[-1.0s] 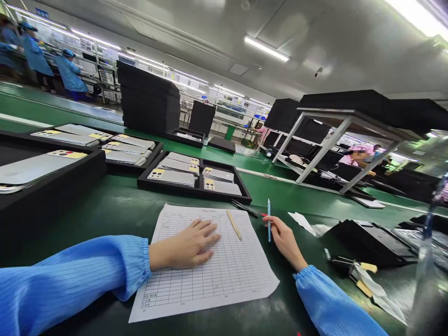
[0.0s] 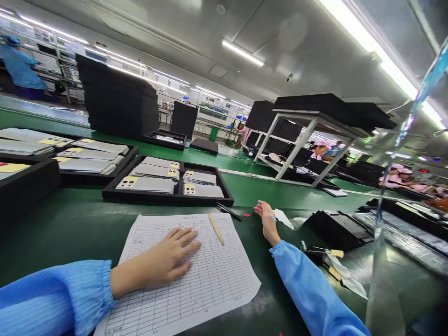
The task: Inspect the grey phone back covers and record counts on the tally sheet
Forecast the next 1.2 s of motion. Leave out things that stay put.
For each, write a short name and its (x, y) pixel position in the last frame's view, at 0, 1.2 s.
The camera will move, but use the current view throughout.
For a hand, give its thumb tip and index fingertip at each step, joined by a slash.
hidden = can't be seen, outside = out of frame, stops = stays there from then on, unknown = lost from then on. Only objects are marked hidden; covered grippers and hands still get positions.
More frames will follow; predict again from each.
right hand: (264, 201)/(259, 203) (250, 203)/(255, 214)

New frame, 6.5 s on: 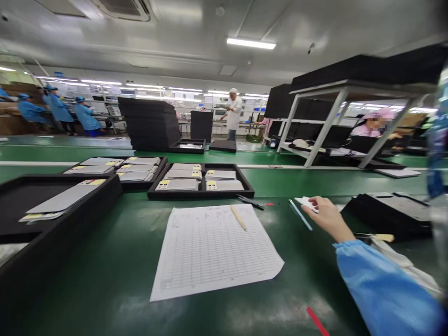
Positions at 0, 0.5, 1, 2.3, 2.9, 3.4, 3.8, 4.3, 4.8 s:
small strapless smartwatch: hidden hidden (182, 250) (178, 251) (185, 256) (185, 259) (184, 257) stops
right hand: (299, 204)/(301, 203) (185, 259)/(192, 253) (180, 258)/(178, 248) (187, 239)/(188, 244) (181, 250)/(177, 238) (183, 258)/(175, 232) (192, 259)/(177, 234) (184, 250)/(176, 238) (181, 255)/(176, 240)

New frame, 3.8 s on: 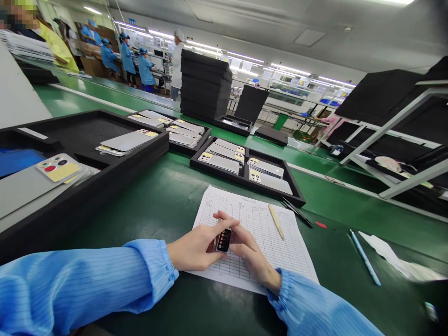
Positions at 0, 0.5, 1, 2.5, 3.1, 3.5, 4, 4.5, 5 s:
light blue pen: (365, 257) (365, 257) (365, 257) hidden (284, 221) (295, 221) (293, 221) (298, 220) (327, 237)
left hand: (224, 256)/(239, 222) (222, 254)/(238, 220) (224, 254)/(237, 222) (230, 252)/(231, 231) (231, 264)/(234, 245) stops
right hand: (231, 247)/(221, 214) (226, 234)/(218, 217) (222, 238)/(217, 219) unknown

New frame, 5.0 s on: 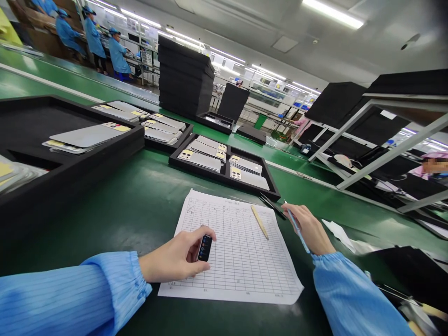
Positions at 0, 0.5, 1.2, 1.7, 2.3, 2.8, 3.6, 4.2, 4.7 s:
light blue pen: (297, 229) (285, 233) stops
small strapless smartwatch: (204, 248) (204, 248) (213, 275) (212, 277) (212, 279) stops
left hand: (210, 266)/(216, 243) (210, 268)/(216, 244) (223, 302)/(228, 270) (219, 300)/(227, 273) (219, 300)/(226, 273) (220, 311)/(227, 281) (213, 304)/(226, 276) stops
right hand: (287, 212)/(281, 208) (291, 217)/(289, 208) (222, 275)/(211, 240) (211, 286)/(207, 243) (211, 289)/(207, 244) (215, 276)/(206, 247) (213, 290)/(208, 241) stops

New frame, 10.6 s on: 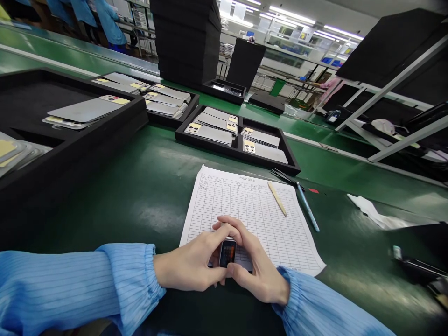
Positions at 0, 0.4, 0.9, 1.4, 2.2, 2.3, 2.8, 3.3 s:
light blue pen: (307, 206) (307, 206) (307, 206) (307, 206) (291, 254) (288, 255) (317, 261) (321, 269)
small strapless smartwatch: (227, 253) (227, 253) (226, 254) (223, 272) (279, 303) (279, 298) (279, 294) hidden
left hand: (231, 274)/(240, 251) (231, 273)/(240, 250) (233, 273)/(239, 253) (222, 300)/(234, 280) (264, 307)/(263, 324) (267, 311)/(264, 322) (268, 305)/(266, 318) unknown
right hand: (232, 267)/(221, 219) (231, 270)/(220, 219) (230, 268)/(221, 221) (319, 179)/(322, 178) (299, 244)/(291, 233) (282, 242)/(283, 243) (279, 231)/(281, 250) (275, 242)/(292, 264)

